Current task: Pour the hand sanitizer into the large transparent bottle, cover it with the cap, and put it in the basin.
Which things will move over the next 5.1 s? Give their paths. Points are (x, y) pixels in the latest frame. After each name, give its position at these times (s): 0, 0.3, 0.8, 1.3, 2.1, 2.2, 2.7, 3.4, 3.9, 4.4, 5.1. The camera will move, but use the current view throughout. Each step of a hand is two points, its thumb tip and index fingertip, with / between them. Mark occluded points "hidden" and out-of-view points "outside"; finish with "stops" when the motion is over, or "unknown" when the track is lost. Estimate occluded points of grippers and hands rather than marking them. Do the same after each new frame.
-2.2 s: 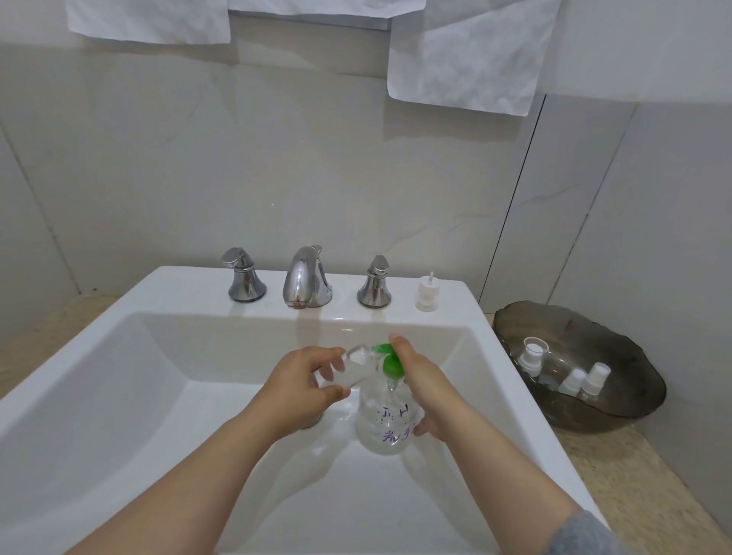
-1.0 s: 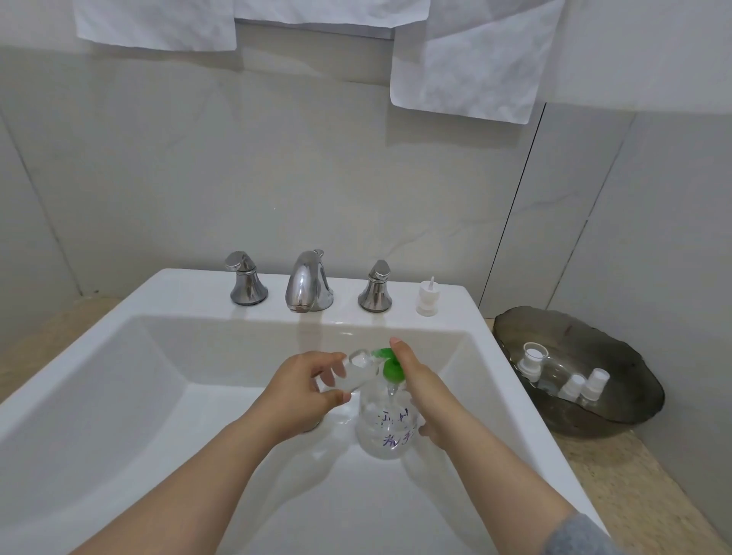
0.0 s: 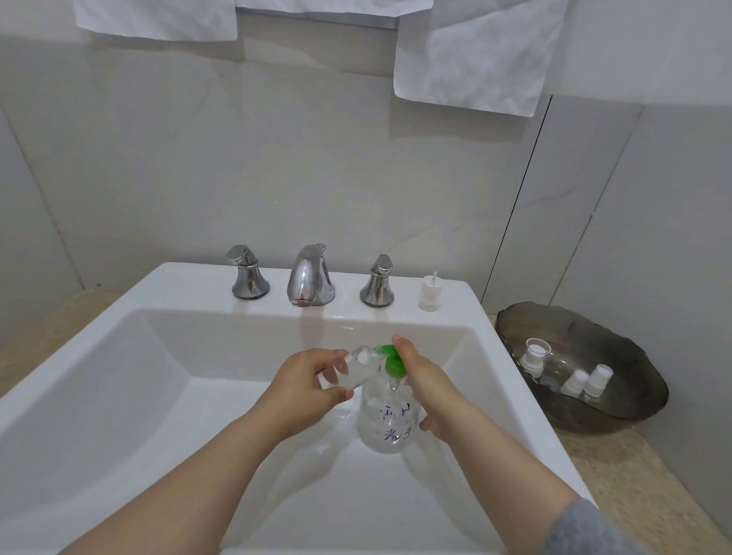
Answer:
large transparent bottle: (351, 370) (352, 364) (351, 371) (351, 377) (350, 382) (350, 382) (352, 378) (353, 383) (352, 381) (353, 383) (329, 348)
left hand: (350, 390)/(350, 373) (353, 386)/(352, 369) (355, 391)/(359, 371) (352, 395)/(361, 379) (355, 397)/(368, 377) (354, 400)/(367, 381) (353, 396)/(367, 375) (359, 405)/(368, 385) (358, 399)/(362, 376) (357, 404)/(362, 379) (347, 364)/(328, 340)
right hand: (398, 333)/(392, 363) (399, 329)/(391, 356) (399, 329)/(393, 353) (396, 334)/(389, 362) (397, 332)/(391, 357) (396, 335)/(392, 362) (398, 327)/(390, 356) (396, 335)/(393, 362) (395, 328)/(389, 353) (395, 331)/(391, 356) (420, 314)/(405, 337)

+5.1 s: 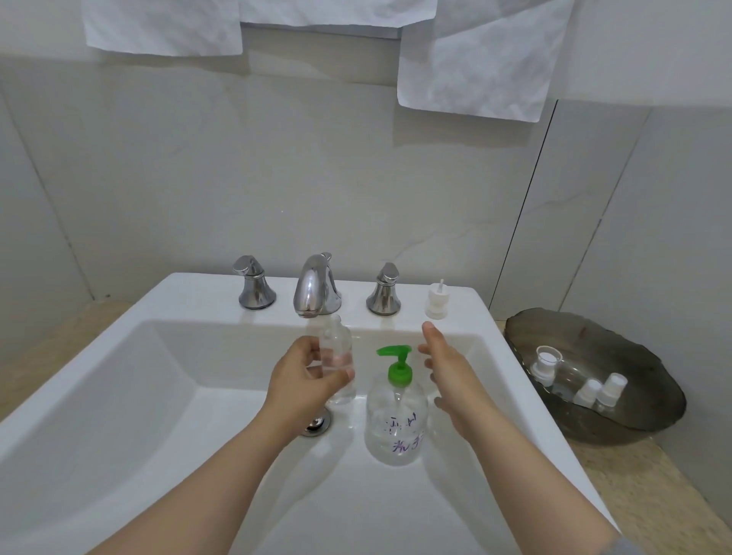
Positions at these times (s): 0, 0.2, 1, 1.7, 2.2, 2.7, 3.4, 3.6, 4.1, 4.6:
large transparent bottle: (336, 358) (342, 360) (351, 362) (361, 362) stops
white bottle cap with clear cover: (437, 300) (437, 300) (427, 299) (395, 310) (390, 316) (394, 315) stops
left hand: (354, 375)/(335, 350) (358, 377)/(340, 350) (363, 381)/(352, 356) (372, 384)/(366, 355) stops
right hand: (427, 322)/(412, 346) (439, 319)/(434, 328) (416, 307)/(420, 298) (387, 323)/(394, 285) (384, 324)/(383, 290) (392, 318)/(388, 279) (390, 319)/(385, 287) (375, 333)/(388, 287) (386, 332)/(396, 284) (380, 339)/(389, 286)

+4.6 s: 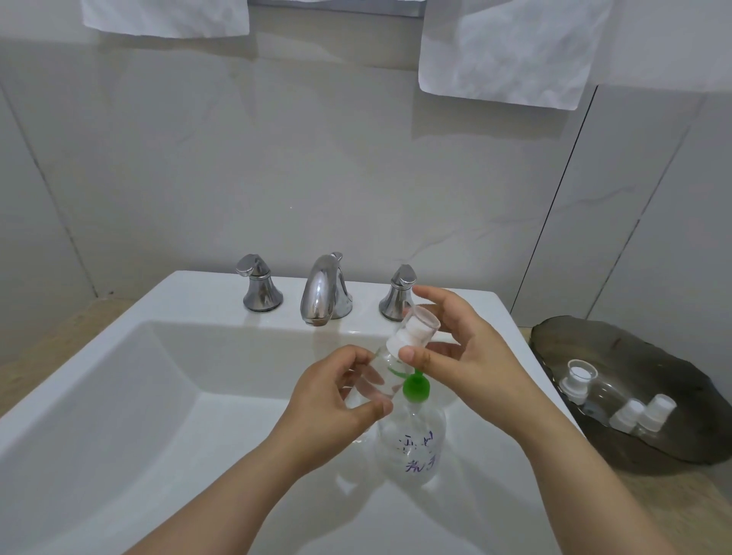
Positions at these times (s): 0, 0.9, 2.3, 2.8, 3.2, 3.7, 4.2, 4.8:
hand sanitizer bottle with green pump: (412, 433) (412, 433) (412, 433) (421, 434) (499, 303) (488, 280) stops
large transparent bottle: (380, 378) (381, 378) (495, 380) (604, 388) (667, 362) (699, 346) (649, 346) (616, 379)
white bottle cap with clear cover: (414, 332) (416, 334) (526, 307) (635, 315) (702, 287) (730, 282) (665, 296) (632, 334)
left hand: (388, 405)/(382, 372) (391, 408)/(384, 374) (420, 409)/(394, 362) (426, 394)/(413, 386) (499, 270)/(487, 251) (495, 243)/(472, 217) (505, 296)/(484, 263) (520, 356)/(517, 336)
right hand: (396, 352)/(407, 292) (393, 355)/(406, 310) (503, 327)/(522, 305) (605, 336)/(631, 315) (666, 309)/(699, 287) (701, 299)/(727, 278) (646, 310)/(668, 298) (614, 347)/(629, 326)

